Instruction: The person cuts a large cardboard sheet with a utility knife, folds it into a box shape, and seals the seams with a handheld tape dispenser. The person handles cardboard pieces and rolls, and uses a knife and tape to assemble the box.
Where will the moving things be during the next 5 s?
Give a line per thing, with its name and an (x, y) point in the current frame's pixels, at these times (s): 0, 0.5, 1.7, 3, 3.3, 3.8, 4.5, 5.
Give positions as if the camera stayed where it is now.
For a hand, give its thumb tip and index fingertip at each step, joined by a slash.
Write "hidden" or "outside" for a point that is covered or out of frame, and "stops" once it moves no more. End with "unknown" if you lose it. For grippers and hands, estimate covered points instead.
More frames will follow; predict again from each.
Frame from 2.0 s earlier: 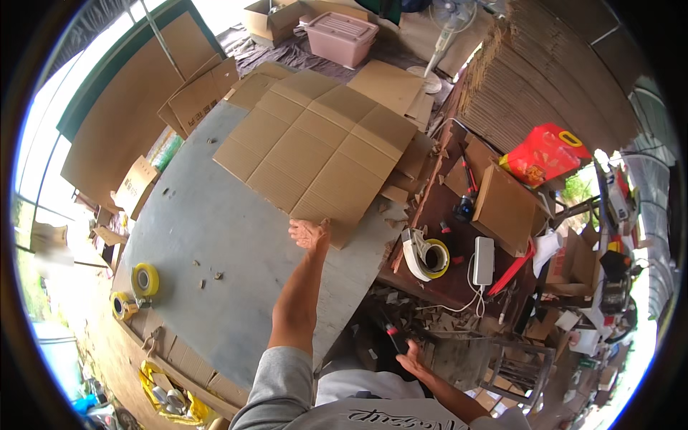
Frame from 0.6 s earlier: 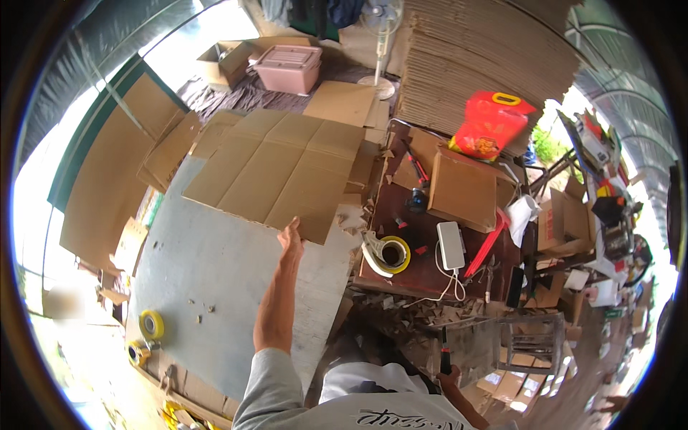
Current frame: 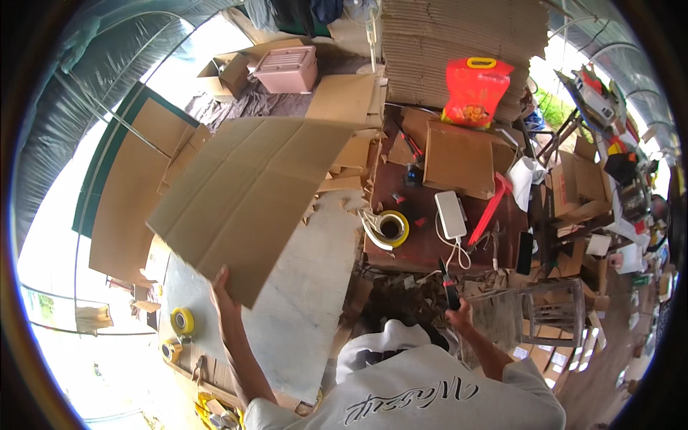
large creased cardboard sheet: (249, 193) (276, 225) (268, 274) (261, 405) stops
red and black utility knife: (449, 288) (452, 266) (447, 239) hidden hidden hidden hidden hidden
left hand: (223, 270)/(225, 263) (251, 367)/(254, 364) (282, 401)/(286, 403) (419, 372)/(422, 374) (426, 369)/(425, 363) (436, 370)/(435, 368) (431, 378)/(434, 372) (586, 373)/(607, 360)
right hand: (446, 310)/(452, 304) (448, 283)/(455, 278) (379, 273)/(376, 265) (362, 310)/(356, 310) (358, 316)/(354, 318) (332, 319)/(331, 314) (339, 397)/(334, 396) (348, 406)/(344, 405)

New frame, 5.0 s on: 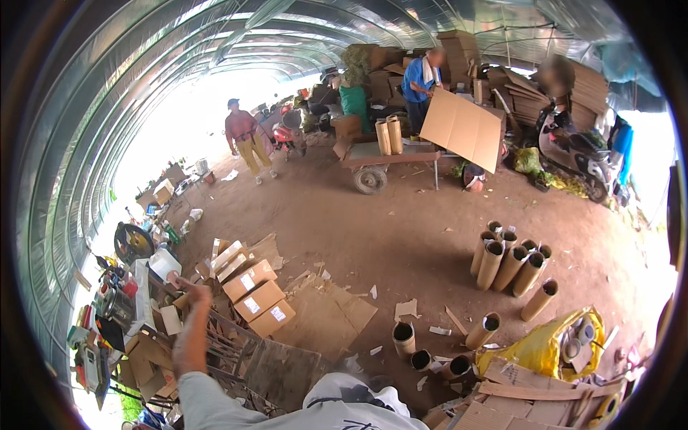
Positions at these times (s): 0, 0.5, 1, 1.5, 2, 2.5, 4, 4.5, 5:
left hand: (200, 289)/(180, 280) (121, 267)/(103, 266) (288, 166)/(276, 149) (363, 275)/(366, 270) (352, 376)/(356, 372) (376, 365)/(380, 363) (344, 365)/(344, 363) stops
right hand: (429, 390)/(437, 385) (429, 392)/(437, 386) (456, 408)/(467, 404) outside outside outside outside stops

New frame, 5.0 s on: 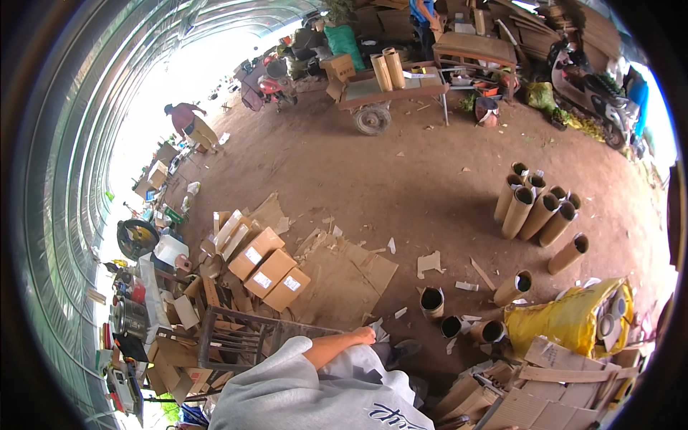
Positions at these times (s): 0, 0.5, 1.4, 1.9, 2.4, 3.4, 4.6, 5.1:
rolled cardboard tube: (432, 303) (432, 303) (432, 303) (432, 303) (432, 303) (431, 302) (576, 365) outside
small white paper slip: hidden hidden hidden hidden hidden (424, 294) (572, 374) outside
left hand: (375, 342)/(374, 340) (374, 342)/(374, 339) (368, 344)/(367, 343) (370, 345)/(370, 341) (377, 348)/(377, 345) (412, 309)/(414, 313) (601, 343)/(608, 335) unknown
right hand: outside/(522, 429) outside/(522, 426) outside outside outside outside outside outside

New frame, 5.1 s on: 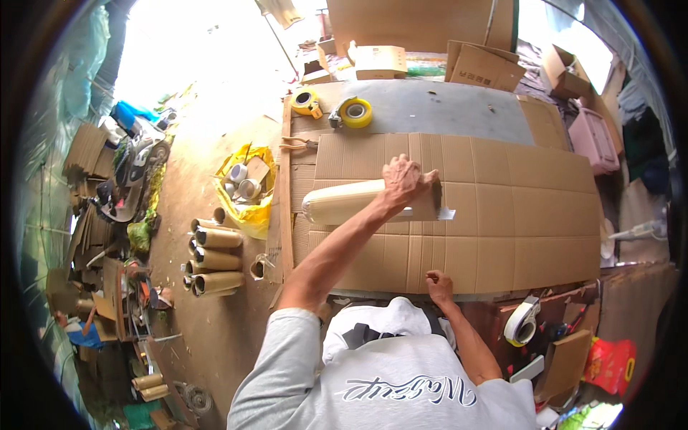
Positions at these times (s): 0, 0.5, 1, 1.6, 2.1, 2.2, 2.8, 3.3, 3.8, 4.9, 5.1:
rolled cardboard tube: (371, 201) (387, 216) (379, 204) (372, 202) (370, 200) (373, 200) (380, 207) (387, 199) (385, 197) (381, 187) (381, 189)
small white paper slip: (446, 214) (444, 219) (442, 222) (463, 237) (515, 359) (516, 359) hidden hidden hidden (514, 360) (514, 360)
left hand: (433, 175)/(416, 175) (394, 237)/(411, 199) (340, 212)/(358, 185) (318, 210)/(329, 184) (320, 216)/(329, 182) (322, 215)/(331, 182) (333, 212)/(325, 210) (352, 211)/(326, 203) (349, 210)/(324, 204) (350, 207)/(354, 167) (349, 206)/(354, 166)
right hand: (429, 278)/(428, 274) (433, 306)/(433, 302) (435, 271)/(434, 268) (469, 246)/(465, 249) (511, 374)/(513, 378) (513, 364)/(521, 367) (435, 222)/(446, 218) (451, 213)/(458, 212) (452, 211)/(456, 210) (422, 303)/(428, 300) (422, 321)/(427, 318)

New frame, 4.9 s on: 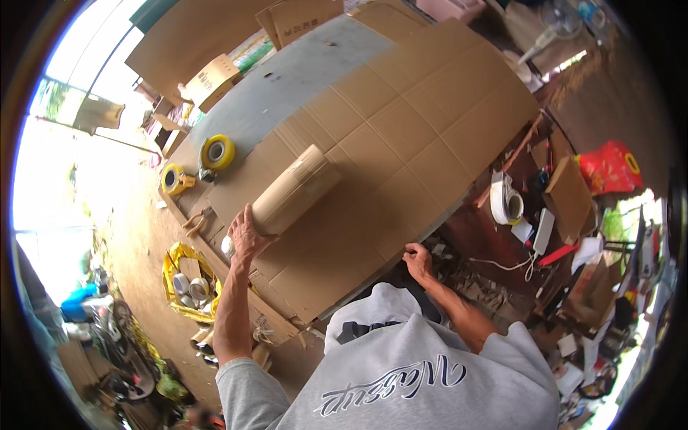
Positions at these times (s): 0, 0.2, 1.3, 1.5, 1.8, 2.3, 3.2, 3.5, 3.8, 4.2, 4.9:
red and black utility knife: hidden hidden (531, 221) (526, 206) (524, 195) (426, 158) (349, 167) (348, 167) (350, 167) (334, 142) (312, 123)
rolled cardboard tube: (285, 197) (287, 198) (281, 197) (280, 197) (286, 198) (285, 203) (288, 202) (285, 202) (288, 210) stops
left hand: (276, 239)/(248, 205) (274, 239)/(248, 203) (264, 242)/(239, 204) (264, 242)/(239, 204) (272, 241)/(245, 204) (277, 244)/(248, 208) (278, 246)/(248, 209) (283, 238)/(262, 207) (301, 239)/(278, 221) (291, 247)/(256, 267) (331, 247)/(323, 234)
right hand: (404, 253)/(407, 245) (419, 265)/(420, 259) (526, 231)/(533, 229) (517, 210)/(525, 205) (523, 205)/(529, 198) (431, 171)/(425, 162) (357, 181)/(352, 161) (355, 181)/(353, 166) (359, 178)/(354, 163) (340, 149)/(335, 130) (318, 128)/(313, 114)

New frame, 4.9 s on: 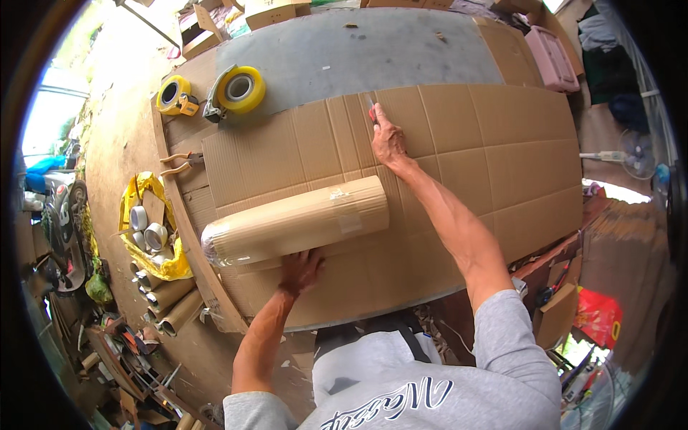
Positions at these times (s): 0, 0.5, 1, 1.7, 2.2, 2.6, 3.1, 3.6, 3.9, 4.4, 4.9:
red and black utility knife: (374, 115) (374, 110) (373, 109) (376, 104) (380, 109) (380, 116) (382, 124) (381, 129) (383, 131) (387, 144) (390, 161)
right hand: (378, 126)/(381, 105) (378, 120)/(381, 99) (375, 114)/(375, 108) (383, 111)/(379, 106) (390, 119)/(383, 113) (389, 122)/(384, 120) (391, 132)/(384, 127) (392, 139)/(385, 134) (394, 142)/(388, 135) (397, 155)/(390, 147) (399, 172)/(393, 163)

